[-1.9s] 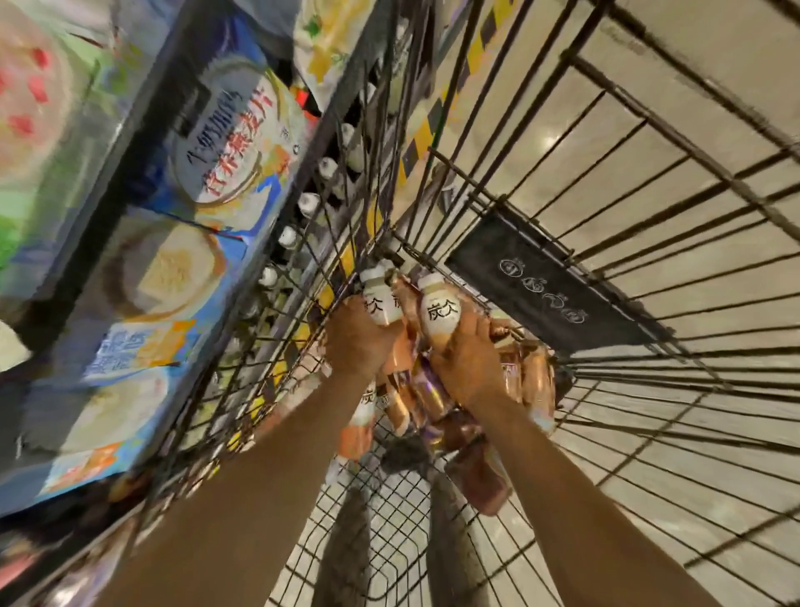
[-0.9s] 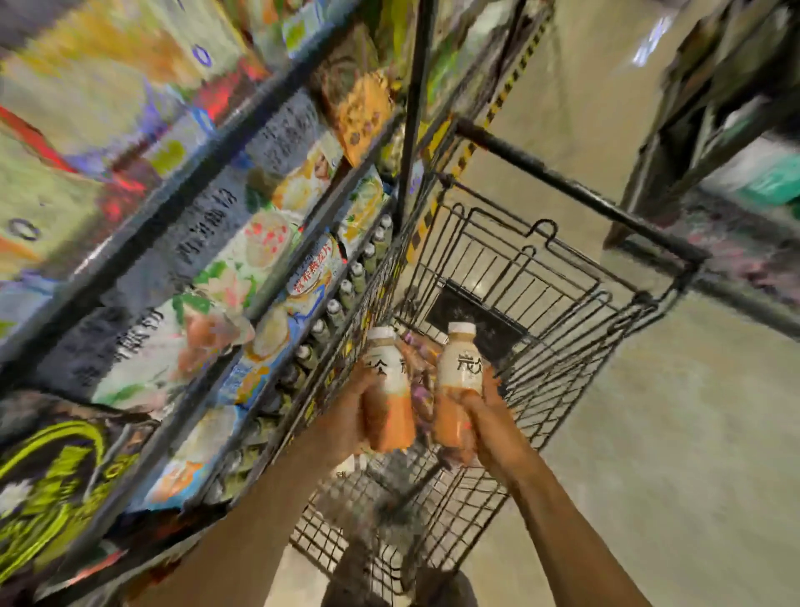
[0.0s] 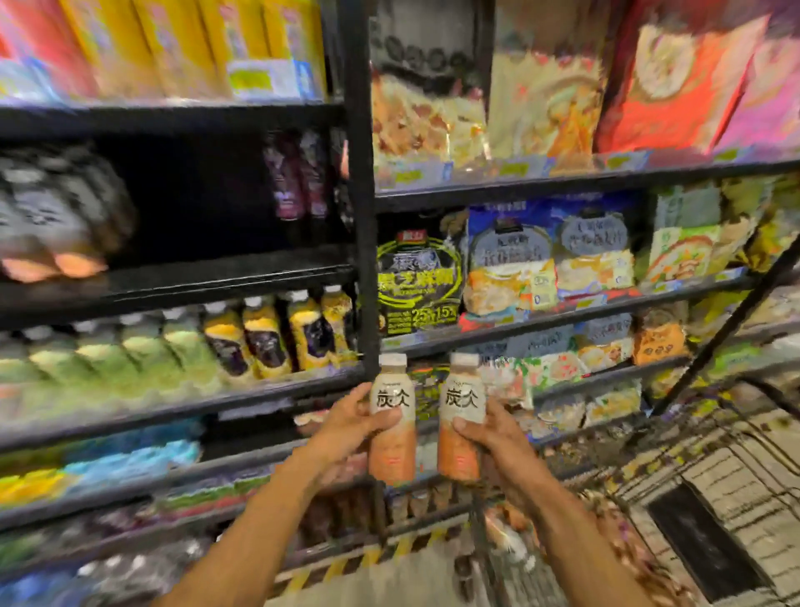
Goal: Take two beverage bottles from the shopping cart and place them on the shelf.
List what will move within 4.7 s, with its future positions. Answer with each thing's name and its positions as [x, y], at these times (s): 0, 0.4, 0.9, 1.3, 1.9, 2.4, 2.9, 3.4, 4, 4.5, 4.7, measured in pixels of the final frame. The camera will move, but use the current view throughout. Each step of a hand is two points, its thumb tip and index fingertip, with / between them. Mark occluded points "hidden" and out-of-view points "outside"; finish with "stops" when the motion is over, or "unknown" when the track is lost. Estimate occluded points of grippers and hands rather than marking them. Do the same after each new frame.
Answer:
white and orange latte bottle: [392, 421] [73, 386] outside outside outside outside outside outside outside hidden hidden
white and orange latte bottle: [461, 418] [222, 367] [65, 278] [74, 252] [63, 246] [58, 244] [72, 237] [77, 233] [78, 242] stops
left hand: [408, 423]/[393, 398] [93, 385]/[101, 355] outside outside outside outside [8, 293]/outside [14, 289]/outside [118, 392]/[122, 342] [417, 504]/[435, 443] [514, 535]/[522, 472]
right hand: [446, 432]/[456, 406] [171, 390]/[210, 351] [8, 302]/[21, 260] [25, 268]/[50, 222] [25, 264]/[35, 217] [45, 298]/[8, 230] [64, 291]/[32, 225] [66, 287]/[41, 221] [185, 386]/[229, 335] [479, 564]/[544, 525] outside/[646, 588]

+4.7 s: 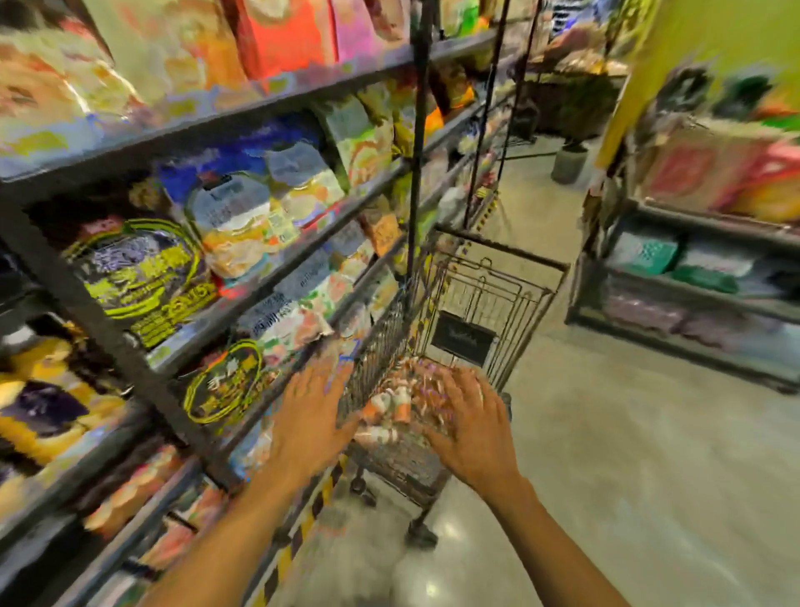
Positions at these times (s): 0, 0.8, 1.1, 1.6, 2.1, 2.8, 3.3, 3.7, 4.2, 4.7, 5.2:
white and orange latte bottle: [401, 403] [401, 403] [401, 403] [405, 392] [405, 392] [420, 308] [376, 302] [240, 361] outside hidden hidden
white and orange latte bottle: hidden [467, 406] [467, 406] [468, 397] [463, 397] [458, 318] [422, 304] [308, 344] outside outside outside
left hand: [365, 407]/[346, 366] [417, 350]/[415, 335] [420, 363]/[418, 354] [412, 394]/[403, 389] [415, 394]/[402, 389] [423, 308]/[422, 314] [379, 299]/[367, 313] [239, 373]/[233, 370] outside outside outside
right hand: [422, 424]/[445, 368] [450, 355]/[473, 335] [452, 372]/[471, 359] [456, 398]/[478, 393] [454, 392]/[472, 387] [453, 314]/[457, 312] [416, 295]/[417, 304] [299, 348]/[294, 346] outside outside outside

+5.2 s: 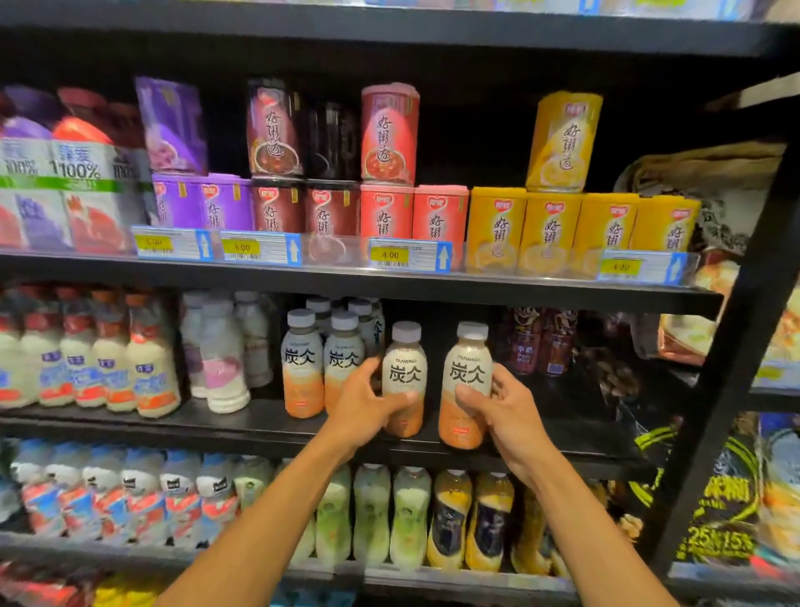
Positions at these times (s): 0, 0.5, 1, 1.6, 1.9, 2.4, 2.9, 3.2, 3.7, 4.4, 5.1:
white and orange latte bottle: [404, 379] [367, 354] [367, 354] [367, 354] [367, 354] [367, 354] hidden hidden hidden hidden hidden
white and orange latte bottle: [465, 386] [449, 391] [403, 390] [394, 373] [392, 373] [388, 365] stops
left hand: [417, 395]/[399, 368] [380, 402]/[380, 378] [335, 474]/[336, 435] [337, 470]/[337, 436] [335, 472]/[337, 434] [334, 481]/[337, 433] outside/[544, 606] outside outside outside outside
right hand: [457, 392]/[464, 366] [439, 400]/[455, 369] [394, 400]/[415, 359] [382, 389]/[409, 347] [385, 422]/[394, 354] [384, 417]/[398, 357] outside outside outside outside outside

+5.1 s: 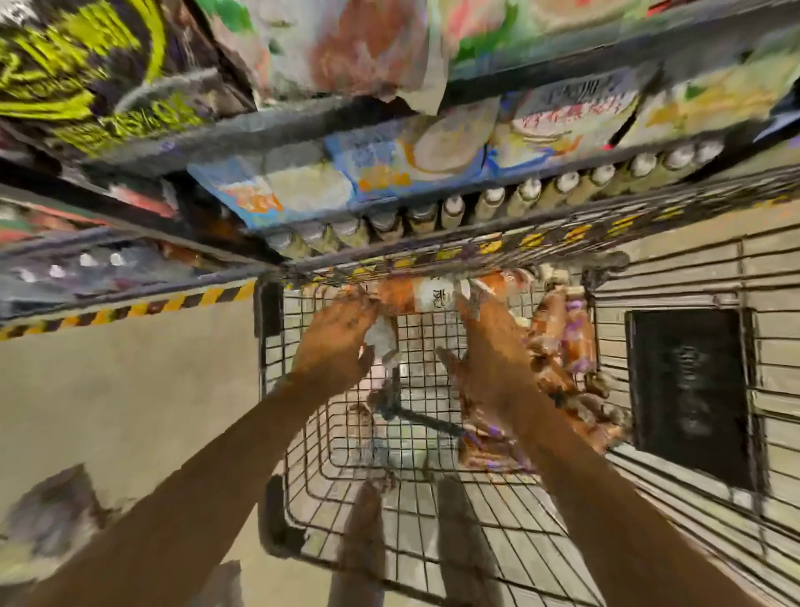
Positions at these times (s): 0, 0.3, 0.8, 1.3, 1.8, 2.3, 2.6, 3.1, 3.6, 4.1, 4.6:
white and orange latte bottle: [378, 333] [375, 332] [379, 353] [337, 379] outside outside hidden hidden hidden hidden hidden
white and orange latte bottle: [419, 295] [416, 295] [422, 313] [432, 359] outside hidden hidden hidden hidden hidden hidden
left hand: [366, 351]/[374, 305] [350, 348]/[377, 309] [373, 370]/[372, 331] [359, 431]/[327, 379] outside unknown
right hand: [437, 350]/[460, 292] [425, 330]/[438, 280] [439, 342]/[450, 306] [449, 391]/[459, 319] [132, 446]/[105, 323] unknown

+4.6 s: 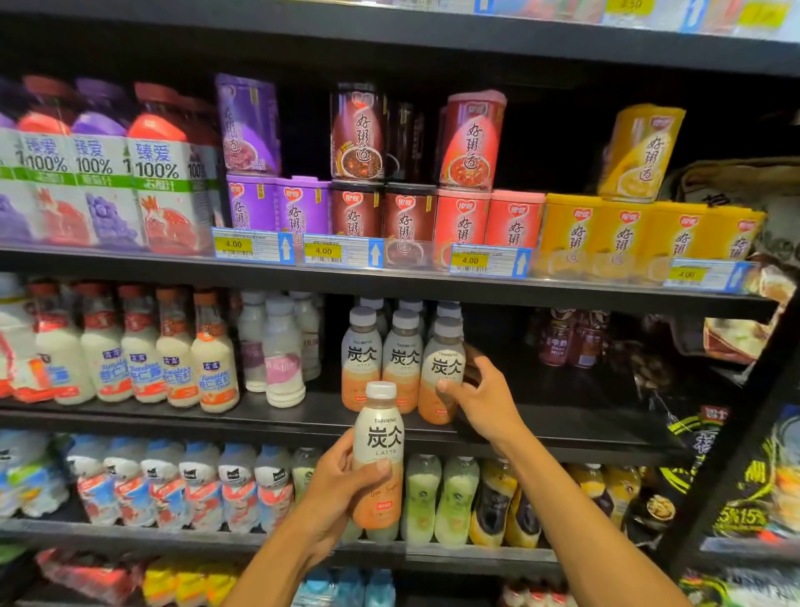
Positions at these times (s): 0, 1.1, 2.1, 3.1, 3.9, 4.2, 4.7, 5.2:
white and orange latte bottle: [378, 457] [412, 441] [443, 377] [442, 367] [452, 369] stops
white and orange latte bottle: [441, 372] [444, 344] [444, 344] hidden hidden hidden hidden hidden
left hand: [398, 479]/[386, 432] [424, 453]/[420, 420] [375, 505]/[387, 434] [373, 505]/[388, 434] outside outside outside outside
right hand: [440, 384]/[453, 354] [415, 475]/[420, 439] [437, 406]/[453, 374] [439, 412]/[449, 354] outside outside outside outside

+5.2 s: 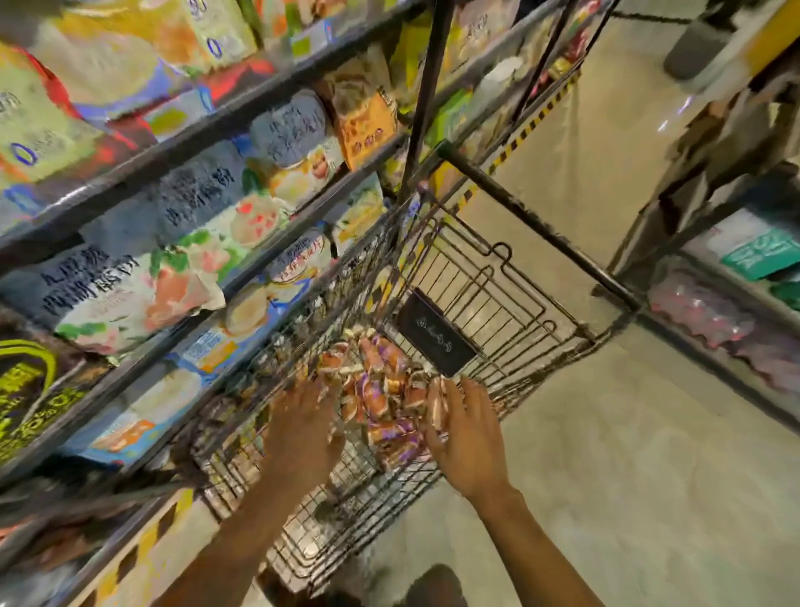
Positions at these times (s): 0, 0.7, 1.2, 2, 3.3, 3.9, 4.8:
brown Nescafe coffee bottle: [351, 400] [352, 385] [346, 395] [328, 383] hidden hidden hidden
brown Nescafe coffee bottle: [415, 392] [413, 375] [409, 384] [409, 353] hidden hidden hidden
left hand: [343, 438]/[335, 384] [361, 402]/[342, 388] [359, 406]/[344, 408] [338, 399]/[336, 372] unknown
right hand: [421, 420]/[449, 381] [404, 378]/[421, 376] [394, 386]/[418, 387] [406, 370]/[391, 340] unknown

